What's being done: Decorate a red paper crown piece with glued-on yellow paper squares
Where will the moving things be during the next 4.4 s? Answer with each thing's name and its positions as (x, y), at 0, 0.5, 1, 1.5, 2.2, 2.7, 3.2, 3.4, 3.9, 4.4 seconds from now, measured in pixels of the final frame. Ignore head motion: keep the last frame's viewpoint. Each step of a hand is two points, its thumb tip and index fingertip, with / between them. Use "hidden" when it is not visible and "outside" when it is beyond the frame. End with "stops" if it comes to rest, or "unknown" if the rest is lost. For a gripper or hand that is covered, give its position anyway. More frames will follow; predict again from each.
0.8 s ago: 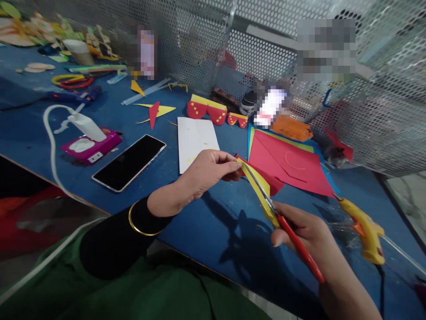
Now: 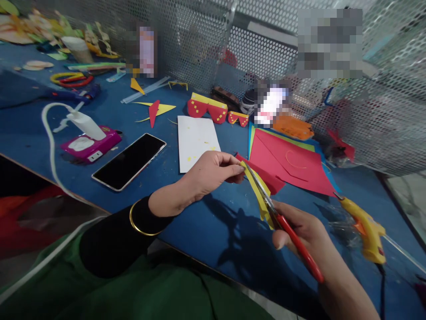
large scissors with red and yellow handles: (276, 214) (277, 215) (283, 208) (299, 200) (271, 204) (283, 206) (282, 213) (280, 215) stops
narrow yellow paper strip: (256, 192) (257, 192) (257, 189) (261, 205) (251, 211) (228, 199) (248, 176) (248, 175) hidden hidden
yellow paper triangle: (261, 182) (262, 183) (239, 201) stops
left hand: (244, 168)/(244, 175) (244, 168)/(246, 174) (246, 167)/(246, 172) (247, 173)/(248, 177) (252, 184)/(251, 184) (246, 179)/(250, 178) (245, 179)/(250, 177) (247, 175)/(248, 177) (246, 178)/(250, 179) (247, 178)/(250, 181)
right hand: (271, 238)/(256, 205) (265, 235)/(257, 205) (275, 232)/(265, 202) (272, 206)/(274, 192) (251, 212)/(253, 197) (271, 222)/(268, 197) (267, 225)/(269, 198) (268, 228)/(268, 200) (263, 229)/(263, 199) (264, 227)/(262, 203)

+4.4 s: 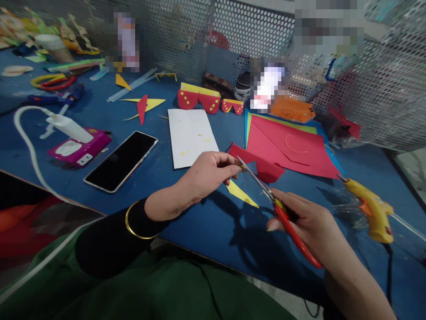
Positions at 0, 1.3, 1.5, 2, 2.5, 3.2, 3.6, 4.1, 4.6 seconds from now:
large scissors with red and yellow handles: (278, 206) (253, 194) (232, 176) (221, 176) (220, 179) stops
narrow yellow paper strip: hidden (176, 175) (171, 173) (173, 165) (183, 152) (183, 152) (183, 156) (173, 164) (172, 166)
left hand: (242, 168)/(245, 172) (193, 155)/(192, 155) (188, 151)/(188, 154) (183, 153)/(185, 155) (182, 154)/(184, 155) (183, 154)/(183, 158) (184, 153)/(184, 158) (181, 155)/(182, 154) (181, 155)/(182, 155)
right hand: (262, 217)/(260, 193) (237, 210)/(242, 186) (216, 191)/(221, 172) (205, 190)/(212, 173) (204, 195)/(212, 175) (213, 184)/(208, 177) (210, 186)/(210, 176) (209, 199)/(213, 173) (206, 195)/(210, 174)

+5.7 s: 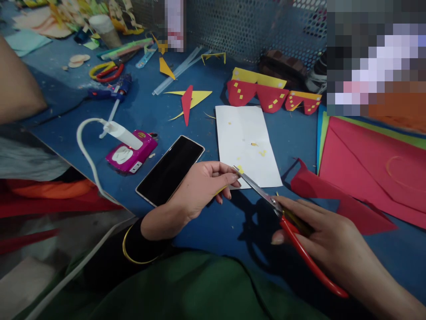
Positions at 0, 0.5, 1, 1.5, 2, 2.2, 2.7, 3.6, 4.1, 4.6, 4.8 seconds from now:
narrow yellow paper strip: (238, 172) (237, 174) (225, 185) (224, 186) (224, 186) (225, 186) (239, 170) (238, 175) (237, 171) stops
right hand: (275, 227)/(266, 202) (271, 222)/(267, 200) (270, 236)/(269, 199) (275, 224)/(266, 196) (273, 228)/(267, 198) (273, 225)/(267, 196) (267, 232)/(266, 198) (273, 227)/(266, 204) (271, 237)/(270, 197) (270, 226)/(266, 198) (275, 224)/(267, 199)

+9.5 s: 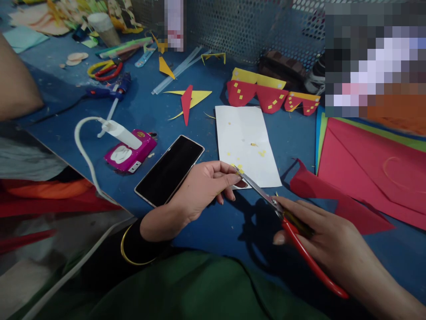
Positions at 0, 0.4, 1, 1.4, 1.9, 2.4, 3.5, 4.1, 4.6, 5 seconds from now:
large scissors with red and yellow handles: (283, 215) (285, 215) (284, 215) (284, 217) (285, 217) (287, 212) (283, 216) (283, 215) (339, 212) (315, 232)
narrow yellow paper strip: (238, 172) (239, 172) (240, 170) (240, 171) (240, 170) (238, 170) (225, 186) (225, 187) (257, 213) (305, 252)
left hand: (241, 175)/(239, 178) (241, 173)/(241, 180) (239, 174)/(242, 179) (240, 174)/(241, 180) (240, 175)/(239, 182) (237, 173)/(239, 175) (238, 175)/(238, 176) (240, 173)/(239, 177) (269, 201)/(264, 208) (323, 256)/(312, 255)
right hand: (276, 226)/(266, 200) (275, 226)/(267, 200) (268, 234)/(269, 200) (270, 232)/(264, 201) (274, 229)/(265, 206) (272, 230)/(273, 195) (272, 225)/(267, 200) (273, 224)/(267, 200) (302, 223)/(299, 193) (278, 247)/(283, 218)

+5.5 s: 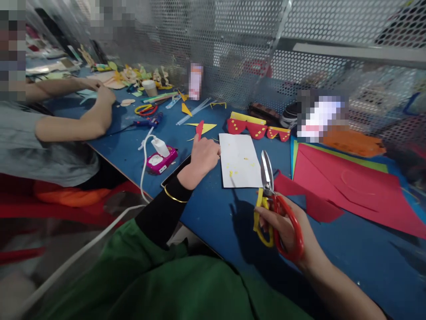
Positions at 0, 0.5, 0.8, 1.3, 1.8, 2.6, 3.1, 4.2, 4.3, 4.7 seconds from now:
large scissors with red and yellow handles: (271, 199) (270, 199) (269, 200) (268, 200) (268, 200) (268, 200) (267, 200) (263, 185) (267, 184) (278, 202)
narrow yellow paper strip: (258, 205) (257, 208) (257, 209) (256, 210) (256, 210) (257, 211) (256, 211) (248, 194) (241, 183) (236, 167)
left hand: (215, 155)/(218, 160) (219, 156)/(218, 160) (216, 154)/(216, 161) (217, 159)/(217, 162) (217, 159)/(219, 162) (215, 161)/(214, 164) (220, 159)/(219, 161) (253, 181)/(250, 184) (246, 173)/(245, 177) (237, 168)/(237, 171)
right hand: (254, 203)/(262, 207) (255, 206)/(260, 206) (256, 205)/(260, 205) (253, 205)/(260, 206) (254, 206)/(259, 206) (254, 207)/(259, 206) (253, 208)/(259, 206) (246, 191)/(250, 182) (253, 191)/(253, 181) (266, 216)/(264, 193)

